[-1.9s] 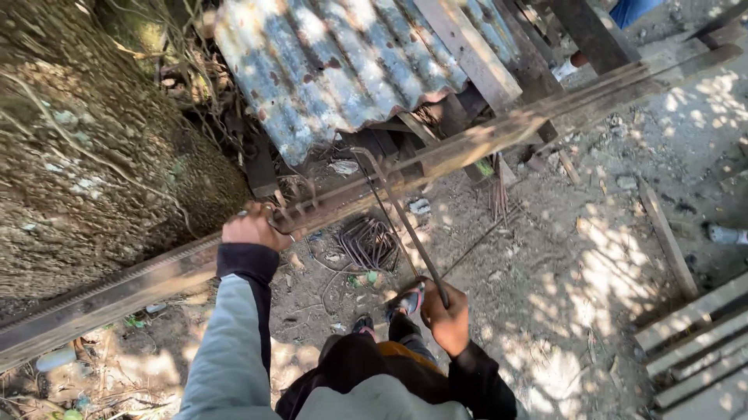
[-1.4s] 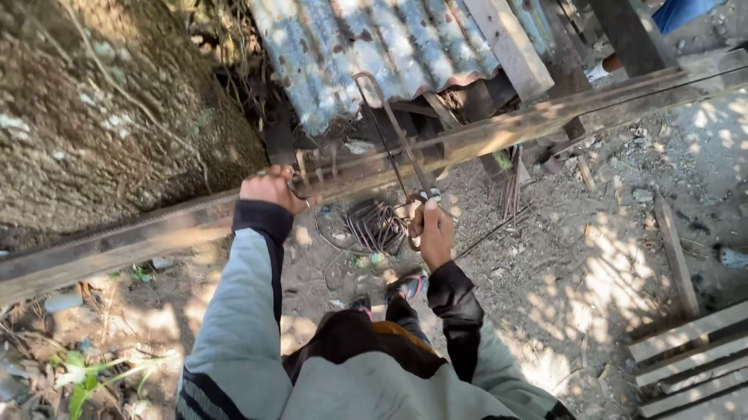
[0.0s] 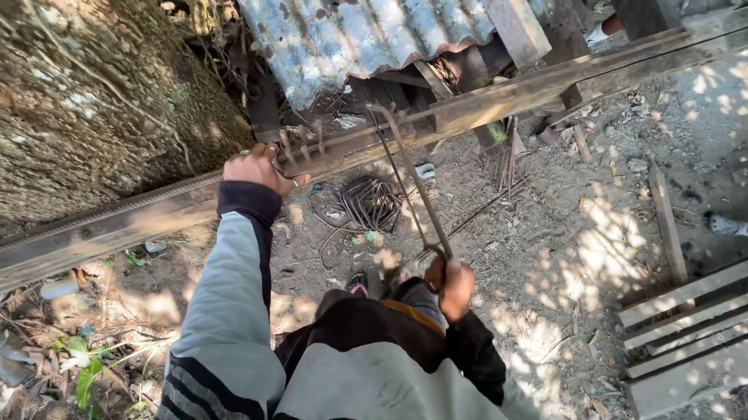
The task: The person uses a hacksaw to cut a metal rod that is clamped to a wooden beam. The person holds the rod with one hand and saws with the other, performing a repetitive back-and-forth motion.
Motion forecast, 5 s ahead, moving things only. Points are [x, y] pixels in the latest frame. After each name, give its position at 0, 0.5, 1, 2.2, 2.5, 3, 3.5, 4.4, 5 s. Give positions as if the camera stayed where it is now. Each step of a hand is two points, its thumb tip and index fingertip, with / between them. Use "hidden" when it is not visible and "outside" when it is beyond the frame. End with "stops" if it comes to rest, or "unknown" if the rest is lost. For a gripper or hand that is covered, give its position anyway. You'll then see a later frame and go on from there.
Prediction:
rusty hacksaw: [410, 192] [397, 156] [377, 106] [419, 207] [380, 117] [419, 201] [396, 156] [412, 191] [384, 129]
right hand: [444, 250]/[428, 281] [431, 218]/[418, 238] [416, 161]/[404, 194] [456, 267]/[446, 295] [417, 171]/[405, 208] [462, 259]/[452, 285] [439, 212]/[425, 243] [455, 254]/[438, 261] [423, 184]/[410, 218]

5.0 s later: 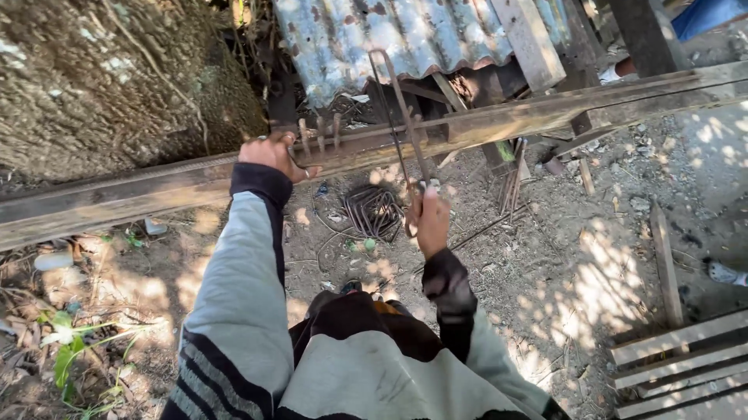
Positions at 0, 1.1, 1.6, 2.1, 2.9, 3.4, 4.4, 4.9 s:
rusty hacksaw: [401, 131] [429, 210] [409, 162] [410, 159] [407, 155] [416, 195] [423, 215] [408, 155]
right hand: [433, 188]/[416, 220] [459, 274]/[455, 298] [440, 221]/[424, 251] [442, 219]/[425, 236] [433, 209]/[423, 240] [449, 260]/[441, 282] [454, 278]/[440, 303] [434, 214]/[419, 243]

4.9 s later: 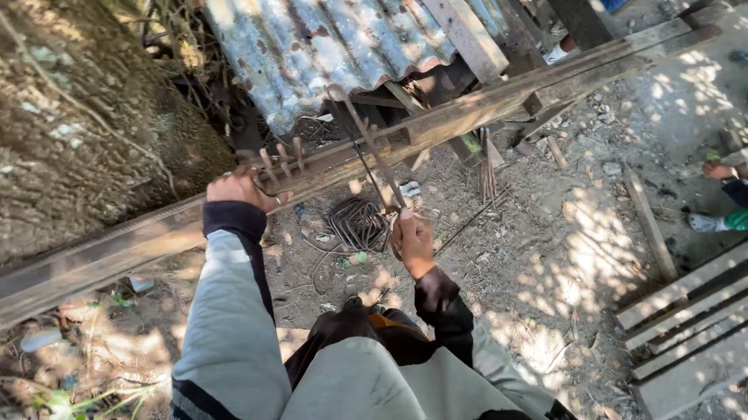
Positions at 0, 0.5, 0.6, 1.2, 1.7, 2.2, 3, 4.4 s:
rusty hacksaw: [370, 161] [383, 190] [366, 151] [397, 220] [375, 171] [377, 167] [376, 173] [401, 215]
right hand: [406, 213]/[398, 244] [427, 237]/[426, 266] [409, 204]/[410, 234] [442, 276]/[439, 303] [414, 218]/[407, 254] [418, 217]/[399, 233] [406, 230]/[410, 233] [447, 278]/[449, 303]

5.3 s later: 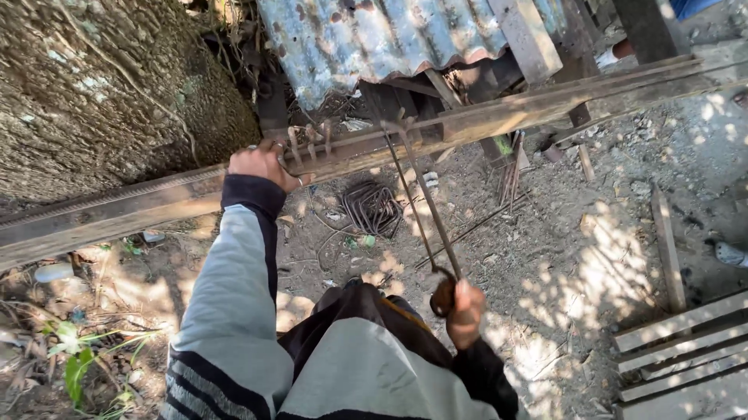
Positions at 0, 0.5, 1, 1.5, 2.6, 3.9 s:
rusty hacksaw: [422, 210] [411, 170] [402, 130] [415, 204] [408, 137] [417, 178]
right hand: [459, 282]/[445, 295] [439, 231]/[430, 260] [429, 191]/[420, 228] [449, 267]/[442, 301] [431, 199]/[422, 233] [438, 236]/[429, 268]

